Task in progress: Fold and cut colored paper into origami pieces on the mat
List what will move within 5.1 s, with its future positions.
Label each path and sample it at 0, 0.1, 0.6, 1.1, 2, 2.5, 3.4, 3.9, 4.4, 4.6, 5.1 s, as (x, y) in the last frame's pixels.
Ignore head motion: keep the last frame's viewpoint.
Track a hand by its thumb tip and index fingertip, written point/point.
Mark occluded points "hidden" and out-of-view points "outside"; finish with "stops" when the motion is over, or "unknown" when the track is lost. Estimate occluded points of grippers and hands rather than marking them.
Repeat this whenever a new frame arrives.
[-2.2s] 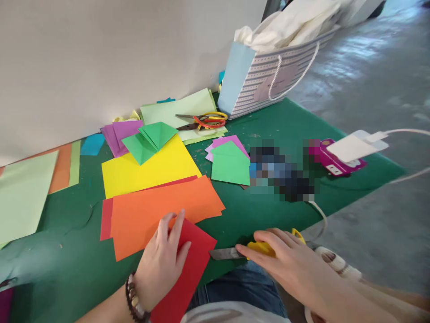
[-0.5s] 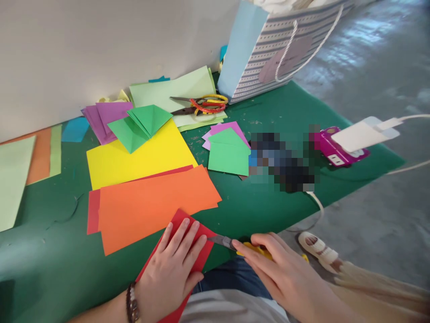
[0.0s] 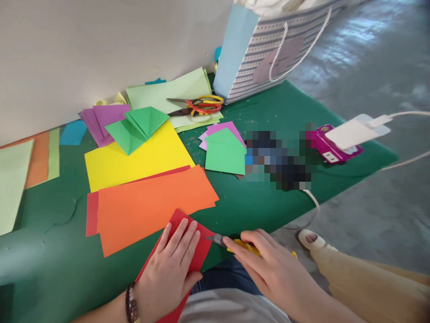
yellow-handled knife: (243, 246) (244, 246) (256, 270) (247, 265) (250, 261) (247, 257) (240, 255) (242, 256) (237, 254) (241, 255) (237, 257)
red paper sheet: (177, 265) (177, 265) (184, 273) (187, 272) (190, 267) (191, 263) (192, 263) (191, 264) (191, 264) (192, 266) (176, 274)
left hand: (201, 270)/(201, 235) (202, 270)/(201, 235) (203, 284)/(206, 242) (204, 288)/(199, 238) (199, 281)/(199, 237) (201, 282)/(198, 235) (203, 280)/(200, 235) (204, 283)/(199, 237) (203, 285)/(202, 238) (203, 288)/(202, 240) (207, 177)/(224, 158)
right hand: (247, 253)/(225, 240) (249, 253)/(227, 239) (264, 276)/(244, 262) (250, 273)/(231, 258) (255, 270)/(233, 253) (253, 267)/(231, 252) (248, 263)/(227, 249) (247, 262)/(227, 249) (245, 263)/(224, 248) (248, 263)/(229, 249) (248, 265)/(227, 250)

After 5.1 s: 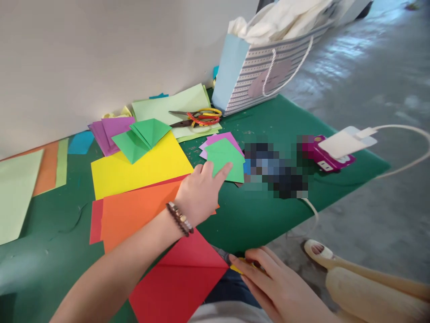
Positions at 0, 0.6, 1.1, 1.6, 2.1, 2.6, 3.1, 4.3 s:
yellow-handled knife: (241, 265) (243, 262) (239, 259) (243, 261) (236, 255) (232, 252) (235, 252) (229, 246)
red paper sheet: (180, 283) (190, 278) stops
left hand: (209, 185)/(224, 167) (202, 282)/(204, 254) (201, 279)/(202, 251) (200, 278)/(202, 245) (198, 278)/(203, 245) (197, 278)/(203, 244) (196, 276)/(202, 244) (194, 276)/(202, 245)
right hand: (252, 274)/(230, 257) (251, 274)/(231, 259) (245, 268)/(226, 255) (251, 272)/(232, 255) (246, 265)/(224, 251) (242, 263)/(221, 248) (244, 262)/(225, 249) (238, 258)/(219, 243)

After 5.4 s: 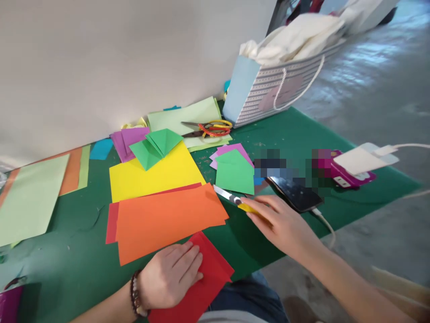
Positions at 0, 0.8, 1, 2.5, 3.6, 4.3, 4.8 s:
yellow-handled knife: (246, 205) (264, 220) stops
red paper sheet: (196, 282) (189, 273) stops
small folded red paper piece: hidden (177, 188) (182, 192) (187, 163) (174, 164) (177, 168) (206, 147)
left hand: (200, 275)/(205, 261) (181, 175)/(181, 167) (182, 177)/(187, 168) (170, 176)/(162, 155) (171, 175)/(167, 175) (174, 175)/(172, 178) (178, 185)/(154, 156)
right hand: (255, 215)/(244, 201) (183, 198)/(195, 198) (192, 189)/(203, 194) (205, 162)/(209, 160) (195, 174)/(186, 177) (192, 174)/(191, 169) (217, 154)/(218, 164)

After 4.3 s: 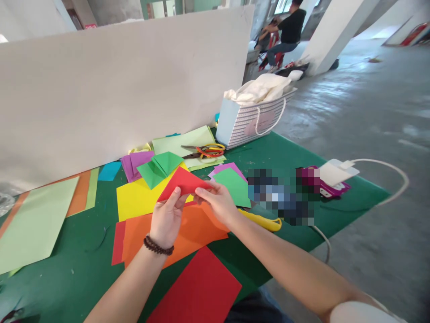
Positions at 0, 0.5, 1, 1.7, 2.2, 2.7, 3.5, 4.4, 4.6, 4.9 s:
red paper sheet: (198, 289) (198, 289) (198, 289) (198, 289) (198, 289) (198, 289) (204, 300) (198, 257) (214, 283) (228, 282)
small folded red paper piece: (184, 183) (206, 166) (201, 175) (183, 148) (173, 160) (173, 164) (180, 167) stops
left hand: (182, 188)/(180, 192) (186, 196)/(165, 173) (204, 209)/(190, 178) (188, 220)/(184, 206) (159, 195)/(153, 186) (158, 194)/(151, 181) outside/(208, 292) (182, 249)/(176, 238) (190, 274)/(200, 278) outside/(215, 298)
right hand: (196, 188)/(195, 184) (216, 171)/(218, 179) (210, 178)/(214, 187) (181, 158)/(184, 143) (164, 174)/(165, 168) (165, 176)/(166, 180) (243, 305)/(226, 298) (250, 293)/(228, 289) (254, 289)/(235, 282) (259, 269)/(243, 274)

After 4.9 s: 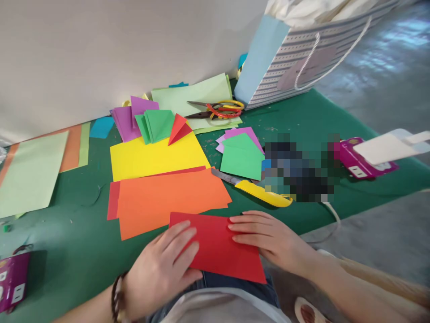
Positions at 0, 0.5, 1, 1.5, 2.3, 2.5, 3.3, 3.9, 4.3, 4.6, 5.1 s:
red paper sheet: (216, 246) (211, 228) (209, 230) (209, 231) (207, 234) (207, 234) (208, 231) stops
left hand: (204, 285)/(202, 260) (201, 263)/(226, 252) (207, 275)/(224, 248) (208, 279)/(223, 243) (209, 280)/(222, 243) (209, 281)/(223, 243) (201, 279)/(222, 242) (201, 272)/(222, 243) (201, 274)/(222, 243) stops
right hand: (251, 238)/(233, 241) (228, 224)/(225, 195) (244, 251)/(234, 239) (243, 249)/(231, 236) (242, 249)/(230, 235) (242, 248)/(230, 235) (252, 242)/(238, 232) (243, 244)/(234, 232) (247, 248)/(235, 235) (246, 248)/(235, 234) (253, 246)/(245, 230)

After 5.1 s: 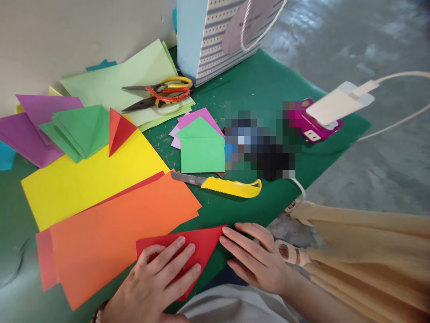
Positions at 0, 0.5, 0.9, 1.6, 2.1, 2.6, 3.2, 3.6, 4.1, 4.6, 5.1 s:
left hand: (189, 317)/(201, 269) (186, 312)/(200, 269) (188, 316)/(200, 269) (189, 315)/(201, 269) (186, 314)/(201, 268) (187, 312)/(200, 268) outside/(200, 271) outside/(200, 271) outside/(200, 271) outside/(200, 271) outside/(201, 272)
right hand: (233, 258)/(222, 242) (233, 256)/(220, 239) (232, 255)/(221, 239) (237, 245)/(226, 232) (240, 232)/(226, 226) (233, 223)/(230, 225) (233, 224)/(230, 228) (231, 226)/(230, 228) (231, 226)/(230, 228) (232, 225)/(231, 227) (229, 229)/(229, 231)

